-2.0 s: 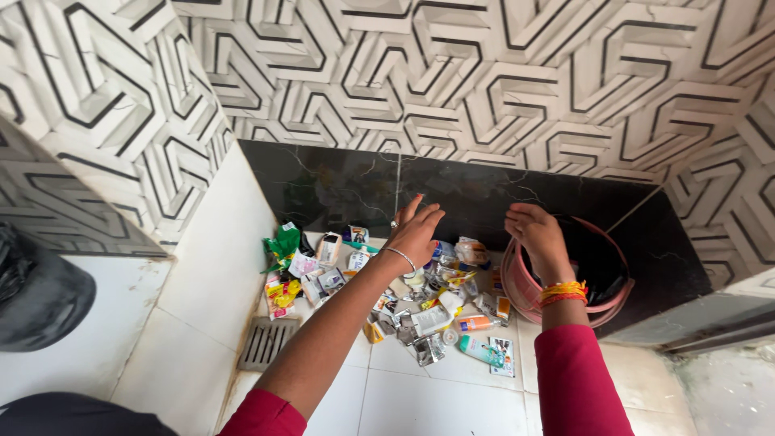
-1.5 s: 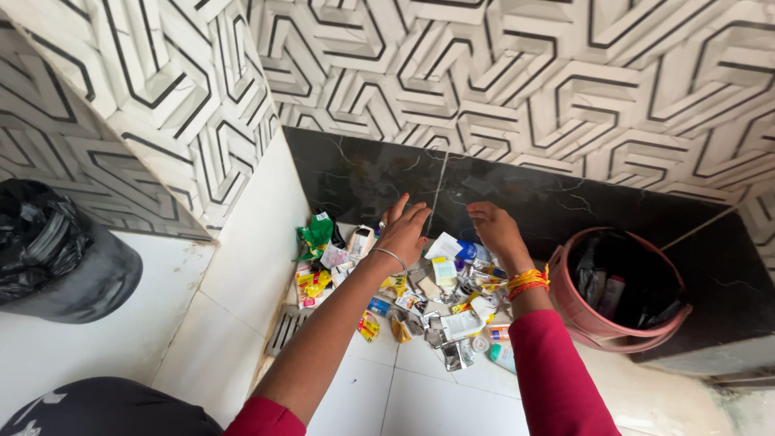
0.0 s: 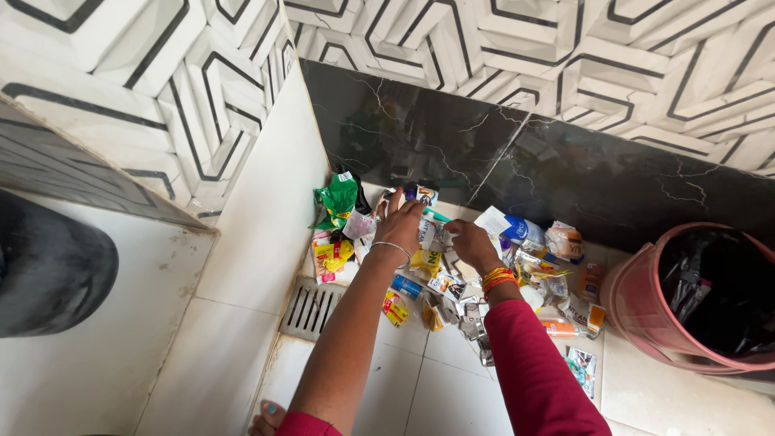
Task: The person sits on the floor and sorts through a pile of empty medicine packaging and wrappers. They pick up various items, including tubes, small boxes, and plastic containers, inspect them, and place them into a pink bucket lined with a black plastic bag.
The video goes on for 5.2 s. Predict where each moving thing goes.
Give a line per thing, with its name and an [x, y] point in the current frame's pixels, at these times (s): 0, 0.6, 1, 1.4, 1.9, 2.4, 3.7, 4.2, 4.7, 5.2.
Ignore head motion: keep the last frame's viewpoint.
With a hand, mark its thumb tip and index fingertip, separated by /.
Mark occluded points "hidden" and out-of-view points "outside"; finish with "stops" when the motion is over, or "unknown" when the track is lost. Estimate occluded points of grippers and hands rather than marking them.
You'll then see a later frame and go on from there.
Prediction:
small white tape roll: hidden hidden hidden hidden hidden [407, 244] [584, 235] [765, 301] hidden hidden
left hand: [413, 233]/[422, 205] [404, 245]/[424, 227] [377, 238]/[384, 227] [383, 255]/[396, 242] [375, 253]/[376, 244] [384, 239]/[383, 222] [543, 228]/[547, 212] [693, 271]/[703, 255] [659, 278]/[666, 265] [548, 244]/[558, 231]
right hand: [458, 241]/[446, 226] [430, 241]/[421, 224] [418, 236]/[414, 232] [408, 235]/[419, 239] [402, 260]/[401, 244] [406, 256]/[403, 234] [589, 251]/[593, 216] [772, 311]/[774, 283] [754, 307]/[769, 286] [652, 261]/[646, 241]

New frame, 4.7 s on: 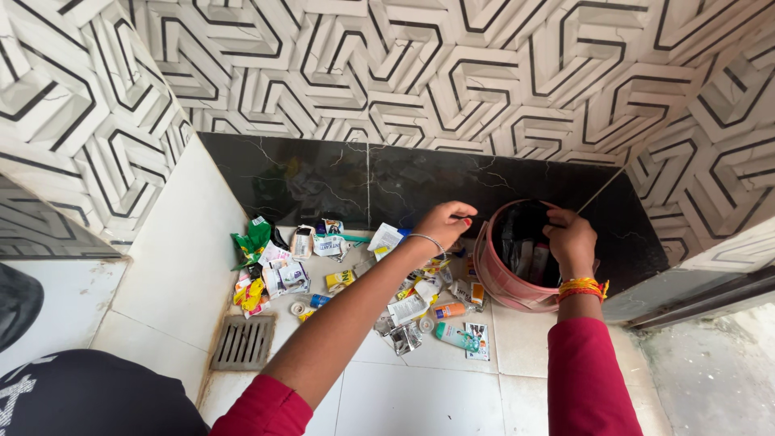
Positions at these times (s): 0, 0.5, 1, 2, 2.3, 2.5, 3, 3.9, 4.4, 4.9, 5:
small white tape roll: [297, 309] hidden hidden hidden hidden hidden hidden [336, 242] [390, 215] [441, 203] [453, 202]
left hand: [470, 222]/[476, 213] [399, 219]/[406, 209] [350, 224]/[358, 214] [293, 284]/[295, 280] [299, 290]/[301, 286] [301, 291]/[302, 287] [298, 293]/[300, 290] [338, 250]/[339, 242] [388, 219]/[388, 213] [431, 210]/[435, 201] [441, 209]/[446, 198]
right hand: [547, 229]/[552, 213] [463, 212]/[459, 200] [396, 217]/[389, 205] [324, 273]/[310, 269] [321, 273]/[308, 271] [323, 272]/[309, 272] [325, 272]/[314, 270] [357, 252]/[351, 229] [401, 225]/[397, 208] [450, 208]/[447, 193] [462, 205]/[457, 191]

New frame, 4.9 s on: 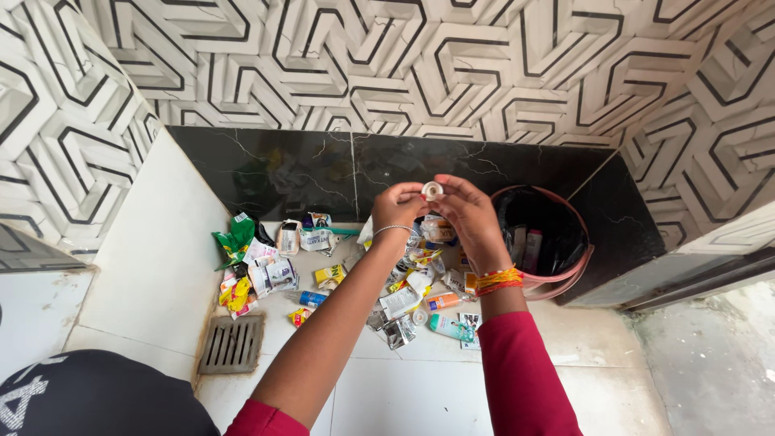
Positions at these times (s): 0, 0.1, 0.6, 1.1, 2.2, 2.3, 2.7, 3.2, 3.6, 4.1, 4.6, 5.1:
small white tape roll: [432, 190] [445, 189] [537, 203] hidden hidden hidden hidden hidden hidden hidden hidden hidden
white and pink paper wrapper: [367, 230] [367, 230] [367, 230] [367, 230] [367, 230] [367, 230] [367, 230] [381, 220] [375, 208] [389, 187] [392, 150] [414, 109]
left hand: [422, 198]/[425, 189] [432, 197]/[437, 185] [472, 208]/[474, 193] [461, 212]/[464, 196] [381, 224]/[383, 211] [378, 227]/[379, 215] [373, 228]/[373, 216] [375, 237]/[374, 220] [370, 217]/[366, 205] [380, 186]/[374, 171] [374, 150]/[368, 121] [393, 122]/[394, 87]
right hand: [442, 196]/[437, 180] [454, 192]/[448, 177] [554, 201]/[546, 195] [547, 199]/[537, 188] [414, 212]/[408, 208] [408, 214]/[403, 212] [395, 223]/[390, 215] [392, 226]/[386, 218] [392, 224]/[387, 215] [393, 191]/[397, 182] [399, 153]/[403, 151] [438, 119]/[433, 105]

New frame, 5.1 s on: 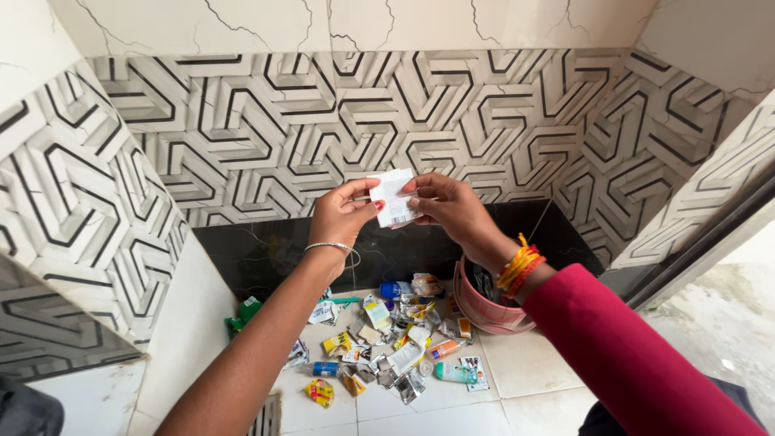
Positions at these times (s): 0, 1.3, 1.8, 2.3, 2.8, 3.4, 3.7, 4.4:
white and pink paper wrapper: [395, 197] [385, 188] [387, 196] [377, 192] [365, 192] [360, 207] [373, 211] [375, 206]
left hand: [382, 207]/[378, 185] [368, 203]/[369, 178] [375, 201]/[380, 191] [364, 200]/[367, 206] [358, 208]/[358, 175] [356, 206]/[353, 194] [361, 203]/[352, 184] [364, 200]/[360, 193]
right hand: [412, 202]/[406, 193] [406, 196]/[393, 183] [416, 172]/[416, 172] [395, 180]/[395, 173] [382, 201]/[369, 179] [374, 201]/[375, 193] [380, 207]/[377, 202] [384, 206]/[384, 198]

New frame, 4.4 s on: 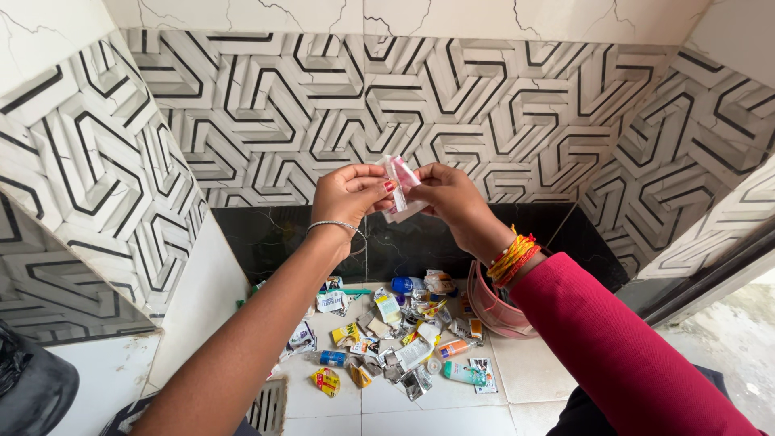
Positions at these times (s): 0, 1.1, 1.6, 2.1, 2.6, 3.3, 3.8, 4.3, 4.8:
left hand: [390, 183]/[386, 176] [393, 198]/[395, 183] [375, 191]/[390, 182] [381, 176]/[396, 180] [390, 184]/[390, 174] [389, 184]/[397, 175] [383, 176]/[396, 165] [392, 179]/[390, 168] [395, 184]/[391, 167]
right hand: [410, 190]/[409, 183] [409, 190]/[407, 185] [407, 185]/[397, 183] [409, 186]/[418, 160] [406, 184]/[408, 159] [409, 181]/[401, 177] [419, 180]/[410, 185] [423, 170]/[403, 164] [411, 172]/[414, 157]

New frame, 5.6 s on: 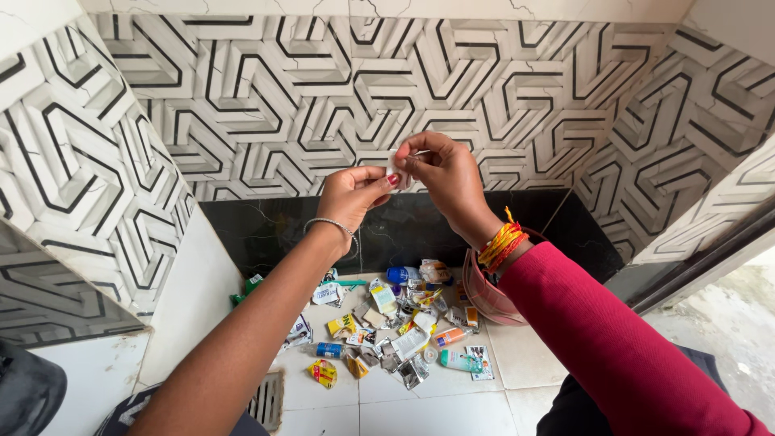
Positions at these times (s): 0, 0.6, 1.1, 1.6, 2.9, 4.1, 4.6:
white and pink paper wrapper: [398, 171] [390, 168] [394, 161] [399, 160] [389, 181] [414, 187] [495, 218]
left hand: [394, 178]/[396, 179] [382, 176]/[388, 173] [388, 170]/[393, 161] [393, 171]/[390, 154] [386, 189]/[382, 190] [403, 192]/[409, 194] [468, 229]/[459, 208]
right hand: [400, 161]/[398, 156] [384, 185]/[374, 151] [390, 174]/[382, 153] [399, 169]/[403, 147] [388, 185]/[388, 181] [418, 187]/[411, 187] [497, 214]/[494, 217]

